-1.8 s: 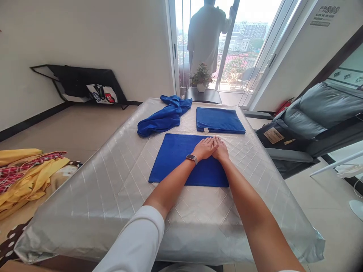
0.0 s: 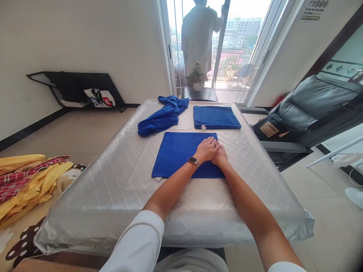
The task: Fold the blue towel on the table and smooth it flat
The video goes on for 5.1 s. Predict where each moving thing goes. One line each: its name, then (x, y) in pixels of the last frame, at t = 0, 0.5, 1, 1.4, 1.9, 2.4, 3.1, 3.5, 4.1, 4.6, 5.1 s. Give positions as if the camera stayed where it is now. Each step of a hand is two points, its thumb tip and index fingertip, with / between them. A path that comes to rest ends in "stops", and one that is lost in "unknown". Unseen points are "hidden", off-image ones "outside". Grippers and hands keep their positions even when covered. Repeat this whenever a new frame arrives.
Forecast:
left hand: (216, 145)/(213, 139) (190, 148)/(184, 141) (175, 149)/(167, 143) (173, 150)/(166, 143) (198, 157)/(195, 148) (203, 155)/(200, 147) (172, 164)/(167, 153) (172, 164)/(167, 154) (211, 170)/(209, 157) (199, 167)/(196, 155) unknown

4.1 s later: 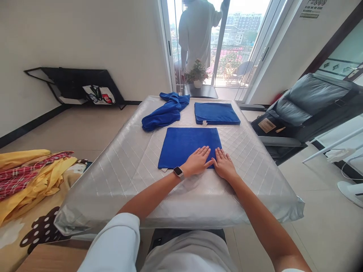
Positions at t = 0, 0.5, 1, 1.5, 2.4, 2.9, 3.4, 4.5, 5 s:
left hand: (213, 161)/(210, 150) (201, 159)/(198, 149) unknown
right hand: (213, 159)/(215, 150) (212, 159)/(215, 150) (213, 158)/(216, 150) (209, 146)/(212, 139) (210, 145)/(213, 138) (209, 144)/(212, 138) (209, 144)/(213, 138) (208, 133)/(211, 128) (210, 134)/(212, 129)

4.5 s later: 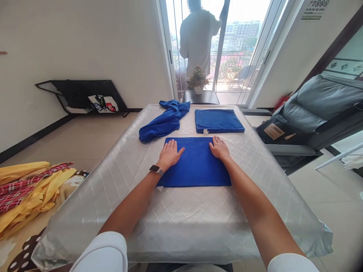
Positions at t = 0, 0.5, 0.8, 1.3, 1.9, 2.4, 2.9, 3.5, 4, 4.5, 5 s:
left hand: (181, 148)/(173, 142) (215, 144)/(211, 139) (185, 141)/(180, 137) (178, 142)/(172, 137) (178, 142)/(172, 137) (207, 143)/(203, 137) (202, 148)/(197, 141) unknown
right hand: (211, 143)/(214, 137) (212, 144)/(214, 137) (211, 143)/(214, 137) (214, 142)/(214, 137) (211, 150)/(216, 143) (210, 150)/(214, 143) (210, 150)/(215, 143) (210, 149)/(215, 143) (212, 156)/(217, 149) stops

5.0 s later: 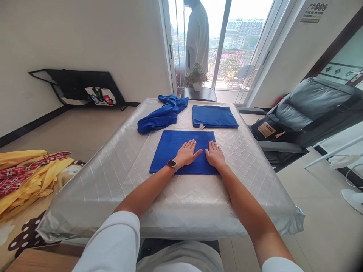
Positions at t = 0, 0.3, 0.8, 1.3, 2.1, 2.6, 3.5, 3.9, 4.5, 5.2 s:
left hand: (200, 150)/(196, 142) (175, 152)/(169, 143) (173, 152)/(167, 144) (173, 151)/(166, 144) (211, 154)/(208, 146) (172, 160)/(169, 150) (171, 164)/(165, 153) (207, 177)/(207, 162) (170, 176)/(170, 162) (166, 173)/(169, 174)
right hand: (206, 150)/(210, 143) (206, 149)/(210, 143) (207, 151)/(209, 143) (206, 157)/(211, 149) (208, 158)/(210, 149) (207, 157)/(210, 149) (206, 172)/(211, 161) (207, 172)/(210, 162) (206, 172)/(211, 161) (206, 159)/(210, 150)

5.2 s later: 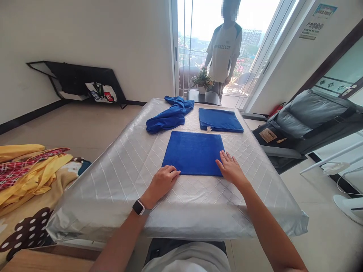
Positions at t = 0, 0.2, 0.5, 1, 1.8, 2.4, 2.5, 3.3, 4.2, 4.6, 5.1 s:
left hand: (179, 173)/(181, 174) (178, 173)/(180, 175) (178, 173)/(180, 174) (207, 168)/(210, 165) (187, 151)/(180, 143) (181, 149)/(173, 143) (181, 150)/(173, 143) (219, 154)/(216, 145) (182, 142)/(174, 137) stops
right hand: (216, 161)/(219, 152) (213, 151)/(217, 145) (213, 154)/(216, 147) (213, 153)/(217, 147) (214, 153)/(216, 146) (214, 148)/(216, 143) (214, 146)/(216, 141) (214, 148)/(216, 140) (213, 145)/(216, 140) (214, 141)/(217, 136) (212, 139)/(215, 134)

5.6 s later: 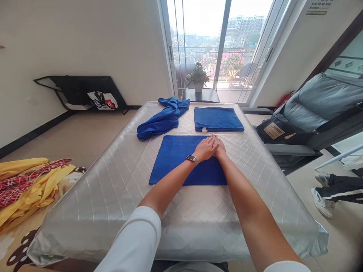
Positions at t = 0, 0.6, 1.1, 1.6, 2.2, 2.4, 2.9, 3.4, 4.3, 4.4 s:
left hand: (217, 145)/(214, 139) (181, 139)/(176, 135) (177, 139)/(170, 134) (176, 139)/(170, 135) (217, 145)/(216, 140) (211, 146)/(210, 139) (175, 145)/(168, 139) (175, 145)/(168, 139) (196, 157)/(193, 147) (210, 161)/(208, 149)
right hand: (209, 143)/(211, 136) (208, 140)/(211, 135) (209, 140)/(211, 134) (208, 147)/(213, 141) (208, 150)/(210, 140) (208, 148)/(211, 140) (208, 147)/(212, 140) (208, 147)/(212, 140) (208, 154)/(212, 147) (209, 155)/(212, 147)

